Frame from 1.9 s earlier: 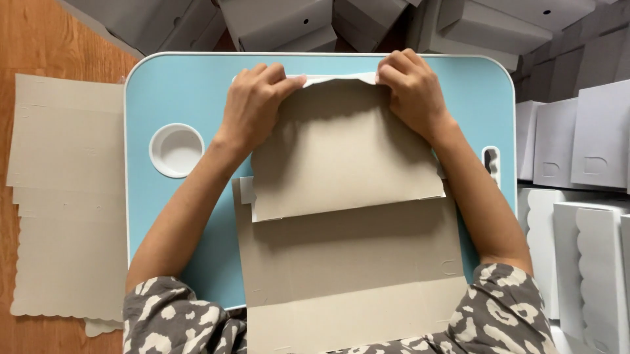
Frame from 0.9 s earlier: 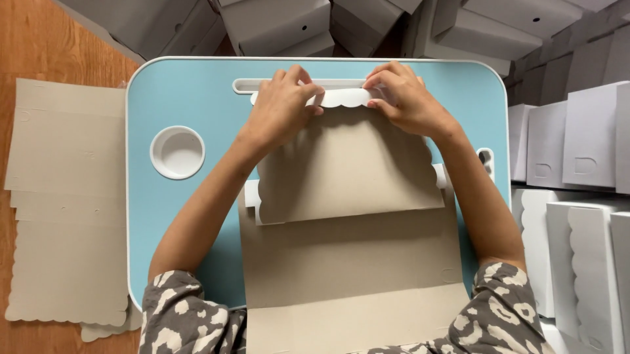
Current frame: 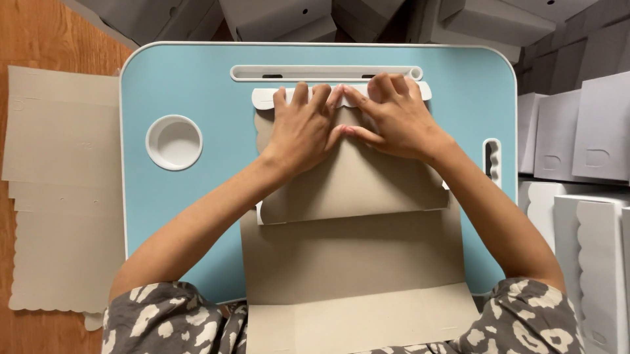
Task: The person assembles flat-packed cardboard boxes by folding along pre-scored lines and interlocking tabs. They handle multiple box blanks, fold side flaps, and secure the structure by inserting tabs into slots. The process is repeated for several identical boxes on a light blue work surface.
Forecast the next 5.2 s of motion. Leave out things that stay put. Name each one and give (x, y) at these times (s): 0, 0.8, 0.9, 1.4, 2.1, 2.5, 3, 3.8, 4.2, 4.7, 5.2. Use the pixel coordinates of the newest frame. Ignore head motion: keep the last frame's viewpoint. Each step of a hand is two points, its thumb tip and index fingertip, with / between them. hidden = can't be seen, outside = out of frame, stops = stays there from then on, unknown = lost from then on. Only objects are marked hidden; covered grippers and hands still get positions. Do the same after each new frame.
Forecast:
scalloped cardboard box blank: (351, 221) (347, 189) (349, 185) (346, 172) (342, 172) (342, 169) (339, 168) (343, 191) (339, 177) (273, 132) (273, 110)
left hand: (344, 126)/(339, 86) (333, 81)/(331, 52) (329, 75)/(330, 49) (320, 53)/(308, 43) (289, 44)/(285, 56) (279, 46)/(274, 57) (260, 47)/(255, 56) (295, 78)/(292, 62) (241, 53)/(238, 56) (97, 111)/(100, 123) (140, 222)/(122, 172)
right hand: (345, 130)/(345, 90) (363, 72)/(348, 55) (363, 69)/(348, 52) (366, 60)/(353, 45) (381, 58)/(369, 42) (419, 54)/(416, 42) (419, 55)/(411, 41) (387, 97)/(390, 67) (456, 98)/(463, 37) (413, 161)/(391, 116) (472, 175)/(425, 142)

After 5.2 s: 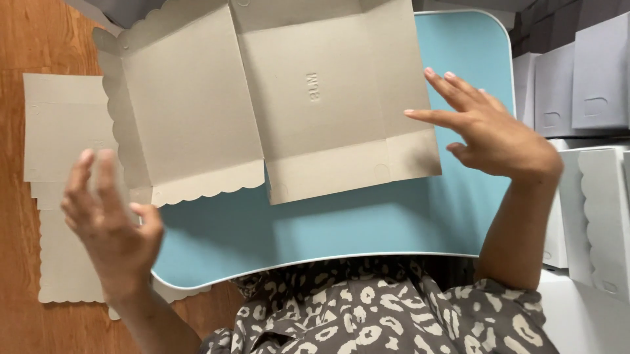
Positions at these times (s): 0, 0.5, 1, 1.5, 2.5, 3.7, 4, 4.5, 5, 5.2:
scalloped cardboard box blank: (258, 93) (261, 94) (263, 96) (256, 86) (263, 105) (288, 94) (301, 102) (313, 114) (311, 113) (308, 111)
left hand: (134, 207)/(111, 157) (245, 172)/(261, 176) (244, 169)/(271, 170) (248, 167)/(254, 170) (279, 164)/(288, 172) (340, 132)/(340, 128) (359, 147)/(372, 143) (359, 173)/(360, 179) (349, 174)/(352, 182) (354, 171)/(348, 182)
right hand: (459, 145)/(410, 115) (431, 131)/(421, 131) (347, 192)/(366, 134) (375, 154)/(365, 152) (424, 128)/(423, 124) (376, 151)/(374, 155) (387, 159)/(385, 169) (373, 181)/(374, 192) (371, 178)/(370, 184) (367, 182)/(368, 187)

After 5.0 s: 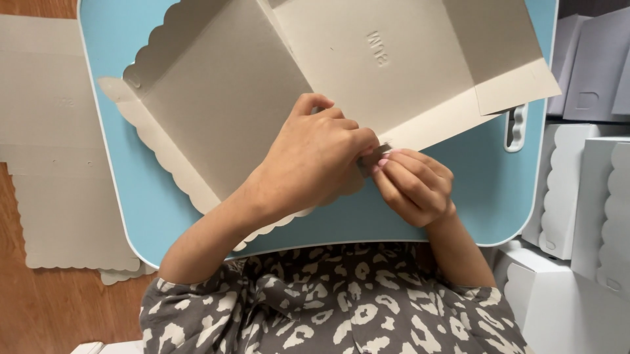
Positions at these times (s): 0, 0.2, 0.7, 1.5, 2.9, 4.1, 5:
scalloped cardboard box blank: (310, 79) (307, 76) (315, 84) (329, 83) (322, 70) (306, 65) (288, 52)
left hand: (353, 156)/(355, 165) (359, 151)/(351, 164) (364, 156)/(370, 166) (367, 138)/(368, 166) (337, 138)/(342, 152) (301, 127)/(317, 143) (405, 112)/(418, 106)
right hand: (379, 161)/(376, 168) (373, 165)/(374, 170) (388, 170)/(386, 183) (390, 173)/(383, 180) (367, 144)/(367, 153) (465, 145)/(455, 132) (411, 134)/(415, 129)

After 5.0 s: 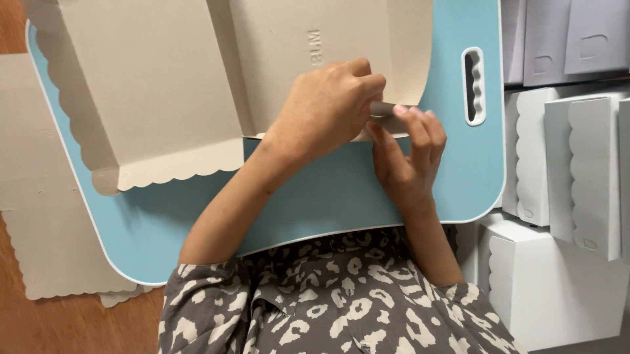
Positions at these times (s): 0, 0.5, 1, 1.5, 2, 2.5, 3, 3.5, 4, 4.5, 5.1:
scalloped cardboard box blank: (241, 64) (242, 72) (241, 80) (240, 79) (236, 78) (230, 72) (223, 71) (216, 70) (251, 65) (315, 72) (351, 58)
left hand: (361, 108)/(372, 101) (376, 124)/(394, 109) (378, 138)/(381, 134) (375, 134)/(381, 139) (372, 131)/(391, 129) (371, 132)/(393, 129) (378, 116)/(374, 126) (362, 139)/(363, 125) (323, 195)/(326, 207) (127, 114)/(168, 133) (261, 166)/(256, 174)
right hand: (372, 129)/(374, 124) (395, 132)/(389, 143) (399, 138)/(393, 150) (398, 133)/(396, 146) (401, 131)/(401, 149) (406, 116)/(402, 111) (401, 121)/(393, 127) (387, 116)/(383, 123) (425, 152)/(434, 131) (369, 201)/(339, 179) (303, 194)/(294, 148)

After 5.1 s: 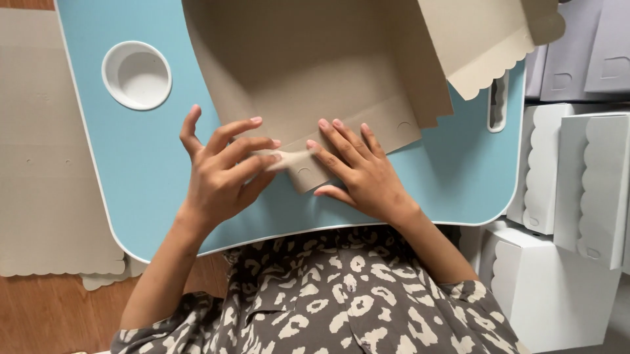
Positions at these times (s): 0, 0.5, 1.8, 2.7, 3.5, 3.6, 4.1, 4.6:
scalloped cardboard box blank: (379, 59) (376, 66) (392, 62) (394, 66) (395, 66) (394, 66) (398, 59) (400, 56)
left hand: (281, 158)/(274, 165) (311, 161)/(309, 144) (294, 150)/(332, 125) (317, 140)/(338, 130) (323, 157)/(321, 175) (329, 157)/(327, 171) (314, 145)/(319, 159) (305, 148)/(327, 153)
right hand: (313, 190)/(309, 144) (459, 109)/(423, 112) (404, 115)/(406, 102) (343, 183)/(339, 189) (351, 168)/(345, 180) (350, 163)/(346, 176) (351, 157)/(344, 169) (345, 147)/(344, 162)

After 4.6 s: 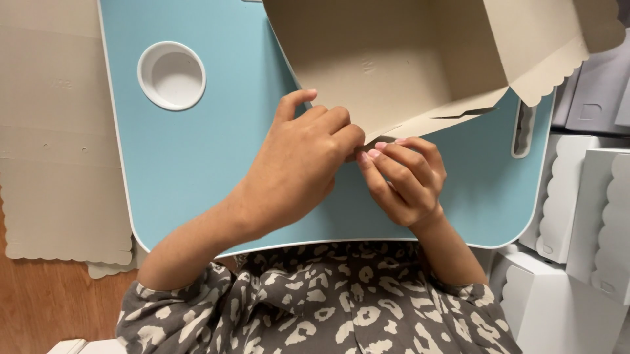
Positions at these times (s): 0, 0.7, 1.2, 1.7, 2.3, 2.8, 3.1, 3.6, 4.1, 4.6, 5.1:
scalloped cardboard box blank: (433, 59) (438, 55) (429, 54) (424, 54) (427, 51) (411, 57) (412, 64) (411, 69) (413, 68) (405, 57) (394, 50)
left hand: (326, 145)/(348, 152) (345, 134)/(350, 151) (319, 138)/(347, 146) (334, 132)/(336, 136) (432, 130)/(407, 115) (426, 118)/(441, 106) (431, 134)/(444, 113) (426, 138)/(445, 120) (423, 132)/(445, 118) (407, 125)/(416, 128) (394, 136)/(408, 120)
right hand: (367, 147)/(365, 162) (365, 143)/(368, 160) (357, 142)/(355, 152) (349, 137)/(363, 126) (449, 124)/(443, 131) (434, 132)/(436, 141) (438, 133)/(434, 144) (439, 139)/(435, 152) (444, 138)/(436, 147) (433, 134)/(424, 136) (438, 99)/(436, 106)

